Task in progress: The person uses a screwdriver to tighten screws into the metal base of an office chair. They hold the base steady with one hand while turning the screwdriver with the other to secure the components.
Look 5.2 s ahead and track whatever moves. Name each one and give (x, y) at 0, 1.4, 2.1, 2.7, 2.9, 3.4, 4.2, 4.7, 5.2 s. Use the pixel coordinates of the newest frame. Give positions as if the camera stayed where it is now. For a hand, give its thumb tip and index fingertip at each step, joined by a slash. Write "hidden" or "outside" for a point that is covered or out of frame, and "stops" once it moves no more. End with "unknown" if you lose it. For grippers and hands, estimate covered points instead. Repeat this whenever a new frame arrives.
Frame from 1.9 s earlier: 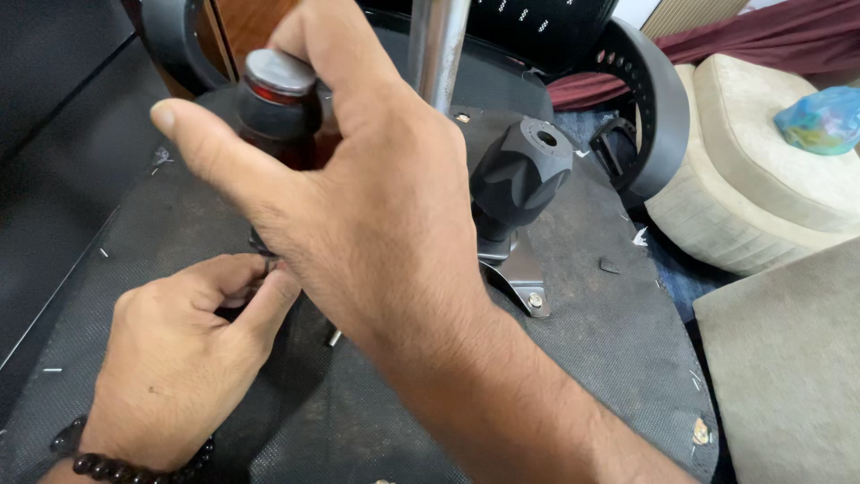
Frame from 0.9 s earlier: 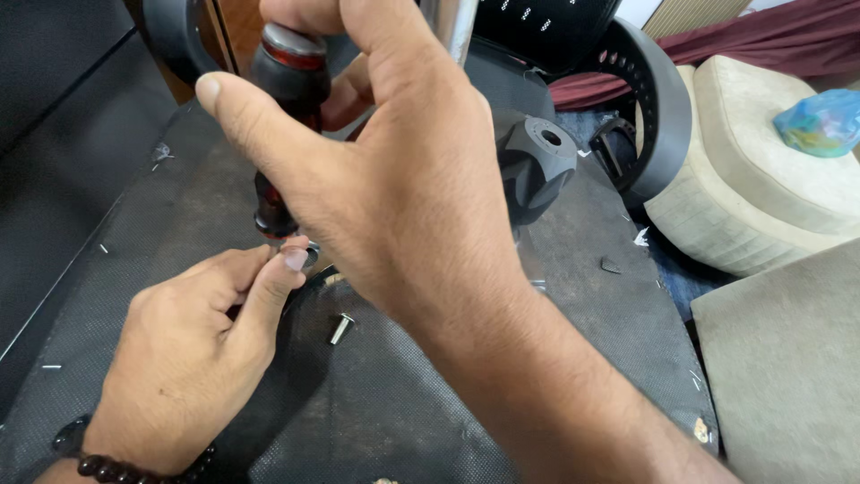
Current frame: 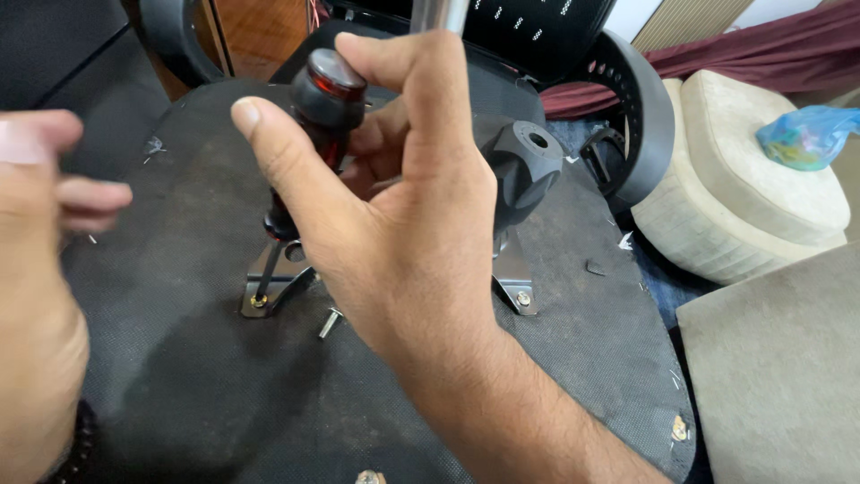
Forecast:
red and black screwdriver: (306, 159) (157, 139) (310, 158) (333, 274) (327, 182) (258, 156) (413, 282) (499, 341) (508, 362)
silver bolt: (329, 323) (329, 323) (329, 323) (329, 323) (329, 323) (329, 323) (329, 323) (341, 312) (351, 302)
left hand: (28, 144)/(82, 142) (287, 288)/(300, 279) (224, 254)/(259, 227) (232, 265)/(265, 243) (229, 258)/(264, 244) (292, 275)/(297, 254) (322, 302)/(291, 235) (346, 319)/(313, 260) (329, 304)/(336, 292)
right hand: (269, 141)/(357, 82) (177, 125)/(240, 103) (298, 155)/(304, 83) (363, 197)/(381, 203) (309, 138)/(338, 59) (236, 40)/(198, 50) (474, 286)/(475, 243) (573, 366)/(552, 349) (578, 368)/(544, 367)

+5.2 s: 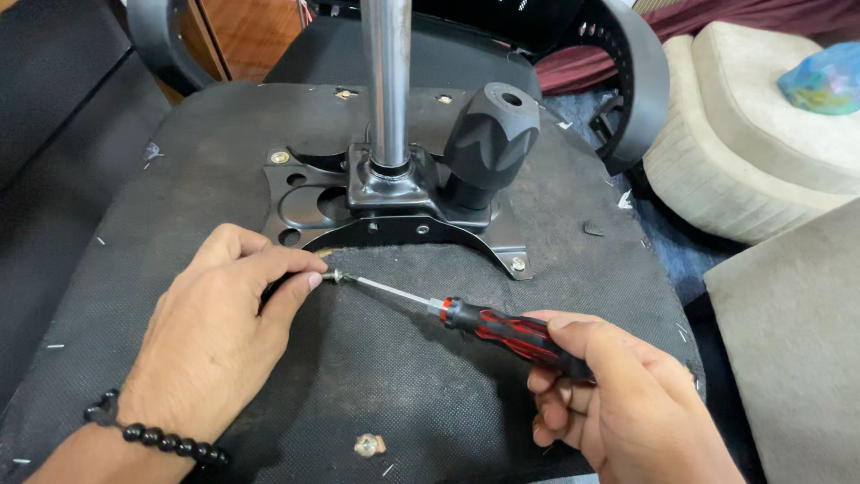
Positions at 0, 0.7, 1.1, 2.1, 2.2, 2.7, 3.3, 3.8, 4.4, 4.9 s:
red and black screwdriver: (497, 328) (554, 322) (716, 241) (640, 196) (637, 197) (632, 172) (637, 152) (642, 153) (649, 138) (635, 161)
silver bolt: (329, 276) (323, 265) (343, 246) stops
left hand: (310, 279)/(319, 269) (307, 265)/(319, 247) (489, 292)/(491, 259) (534, 262)/(540, 245) (536, 261)/(544, 242) (534, 255)/(532, 247) (549, 249)/(538, 241) (547, 242)/(546, 224) (546, 251)/(530, 233) (550, 239)/(549, 223)
right hand: (565, 327)/(535, 331) (627, 323)/(596, 322) (805, 197)/(751, 202) (661, 146)/(654, 178) (655, 147)/(662, 166) (637, 112)/(627, 135) (699, 122)/(659, 69) (727, 24)/(667, 99) outside/(657, 75) (670, 21)/(635, 116)

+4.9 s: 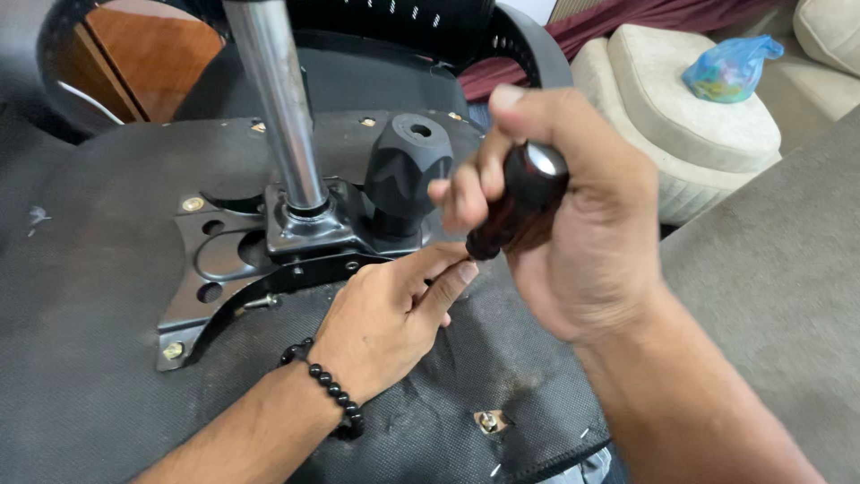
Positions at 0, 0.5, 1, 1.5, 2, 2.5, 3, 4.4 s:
red and black screwdriver: (511, 211) (471, 194) (489, 204) (507, 188) (491, 178) (472, 168) (481, 169) (518, 170)
left hand: (471, 272)/(474, 252) (468, 259)/(464, 252) (444, 206)/(482, 180) (535, 228)/(493, 203) (504, 272)/(487, 274) (470, 263)/(471, 244) (469, 274)/(460, 265) (470, 281)/(464, 268)
right hand: (516, 82)/(507, 166) (498, 61)/(499, 97) (542, 35)/(514, 151) (567, 46)/(506, 147) (529, 62)/(495, 141) (492, 52)/(470, 96) (491, 116)/(490, 71) (479, 172)/(549, 91)

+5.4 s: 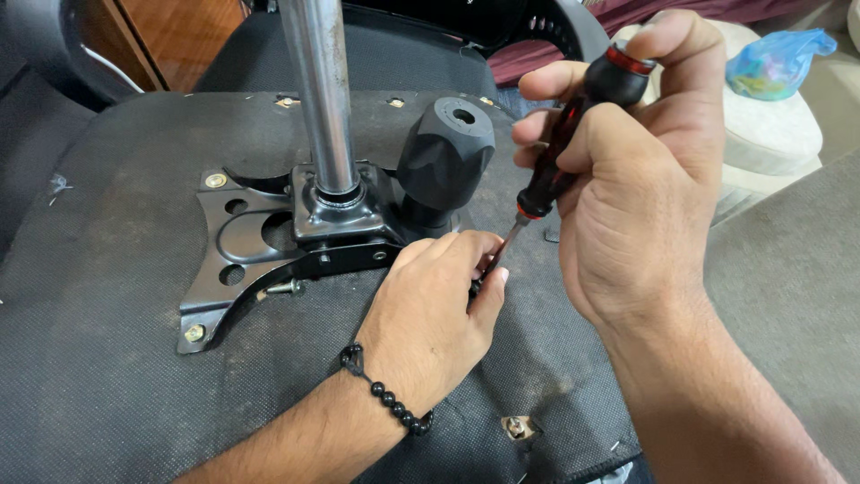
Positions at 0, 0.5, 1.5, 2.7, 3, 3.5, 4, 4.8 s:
red and black screwdriver: (560, 155) (550, 176) (590, 162) (575, 159) (583, 165) (564, 175) (580, 165) (578, 170)
right hand: (585, 144)/(630, 31) (608, 32)/(561, 113) (670, 28)/(633, 96) (679, 37)/(611, 85) (695, 36)/(625, 93) outside/(589, 62) (732, 2)/(590, 110) (740, 9)/(584, 118)

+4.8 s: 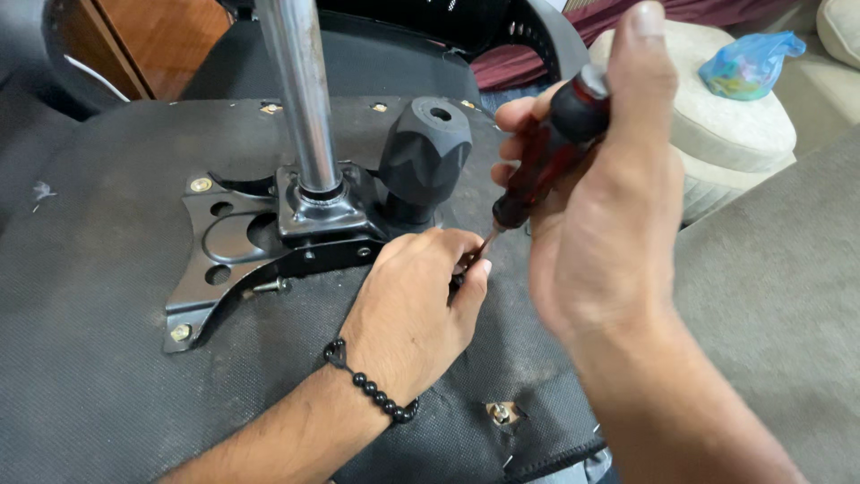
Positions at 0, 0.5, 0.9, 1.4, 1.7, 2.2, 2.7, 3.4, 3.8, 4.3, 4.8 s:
red and black screwdriver: (540, 164) (553, 180) (569, 192) (551, 185) (546, 184) (541, 185) (544, 186) (532, 181) (520, 168) (520, 187) (512, 176)
right hand: (662, 19)/(546, 117) (704, 67)/(544, 157) (725, 96)/(596, 161) (680, 73)/(583, 145) (656, 53)/(569, 131) (660, 57)/(565, 138) (659, 66)/(566, 134) (637, 42)/(557, 111) outside/(544, 80) (574, 69)/(562, 103) (598, 44)/(509, 111)

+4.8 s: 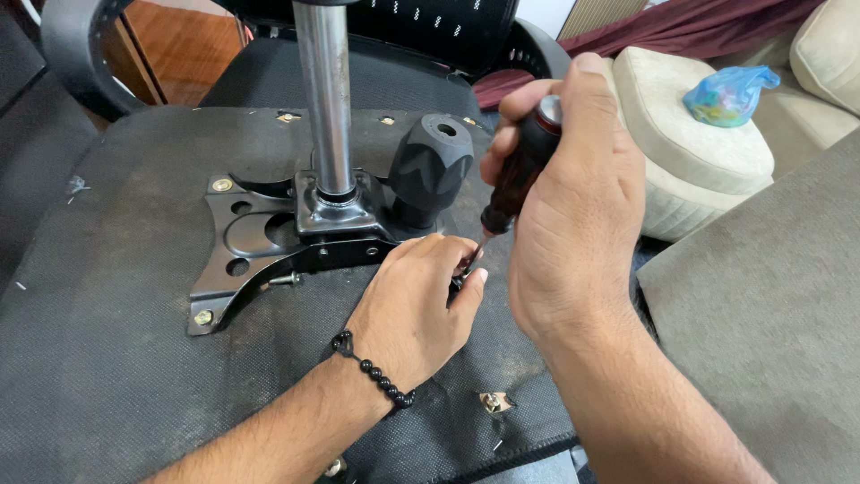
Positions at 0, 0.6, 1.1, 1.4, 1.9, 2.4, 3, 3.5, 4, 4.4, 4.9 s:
red and black screwdriver: (517, 179) (512, 191) (535, 186) (527, 179) (520, 184) (500, 199) (528, 178) (525, 176) (550, 177) (571, 201) (528, 178)
right hand: (594, 69)/(516, 122) (561, 68)/(541, 113) (606, 94)/(541, 126) (606, 93)/(535, 129) (583, 85)/(510, 170) (554, 125)/(489, 154) (529, 82)/(531, 113) (525, 99)/(558, 99) (578, 99)/(560, 103) (578, 102)/(594, 138) (569, 95)/(543, 113)

